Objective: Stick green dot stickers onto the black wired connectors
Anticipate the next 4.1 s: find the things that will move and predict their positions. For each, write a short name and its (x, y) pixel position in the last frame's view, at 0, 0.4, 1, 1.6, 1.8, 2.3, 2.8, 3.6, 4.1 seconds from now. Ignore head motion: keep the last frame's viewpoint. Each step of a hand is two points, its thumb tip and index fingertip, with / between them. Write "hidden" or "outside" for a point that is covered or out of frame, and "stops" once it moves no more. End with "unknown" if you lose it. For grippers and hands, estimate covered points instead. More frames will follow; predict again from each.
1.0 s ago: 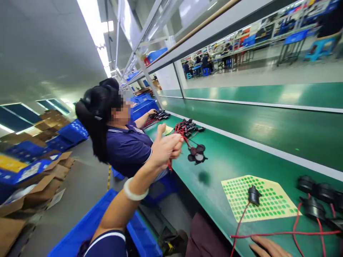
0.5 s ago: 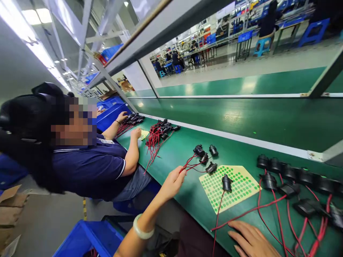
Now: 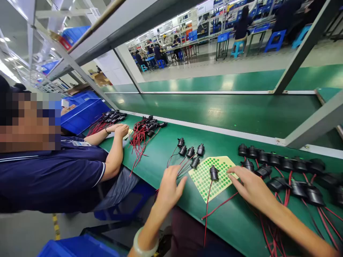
black connector with red wire: (200, 150) (200, 150) (200, 150) (200, 150) (200, 150) (205, 149) (200, 148) (207, 157) (206, 156)
green dot sticker: hidden hidden hidden hidden hidden (227, 153) (225, 146) (213, 158) (212, 157)
left hand: (185, 177)/(183, 168) (219, 160)/(221, 156) (217, 160)/(219, 164) (218, 165)/(220, 168) (218, 165)/(220, 168) (206, 152)/(204, 151) (197, 151)/(207, 147) (207, 163)/(213, 157) (207, 162)/(212, 156)
right hand: (229, 176)/(224, 174) (220, 162)/(219, 158) (222, 165)/(219, 165) (222, 165)/(220, 167) (222, 165)/(220, 167) (228, 154)/(228, 158) (228, 146)/(228, 150) (216, 158)/(214, 162) (216, 158)/(213, 161)

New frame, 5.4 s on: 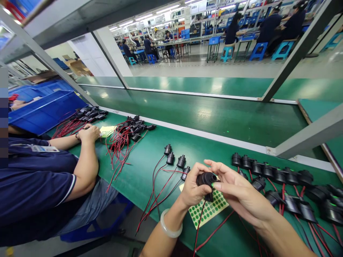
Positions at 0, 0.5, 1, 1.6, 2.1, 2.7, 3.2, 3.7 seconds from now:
black connector with red wire: (206, 180) (204, 178) (202, 175) (200, 170) (200, 172) (203, 175) stops
green dot sticker: (213, 185) (209, 183) (204, 179) (203, 169) (202, 172) (207, 176) hidden hidden
left hand: (212, 192)/(208, 176) (202, 185)/(207, 174) (197, 180)/(206, 174) (194, 164)/(202, 168) (194, 169)/(204, 170) (199, 177)/(205, 172) (202, 179)/(206, 172) (206, 182)/(206, 172)
right hand: (213, 181)/(209, 174) (219, 185)/(210, 183) (215, 185)/(203, 183) (217, 182)/(203, 175) (214, 180)/(205, 176) (219, 183)/(212, 179) (216, 185)/(206, 181) (216, 185)/(206, 179)

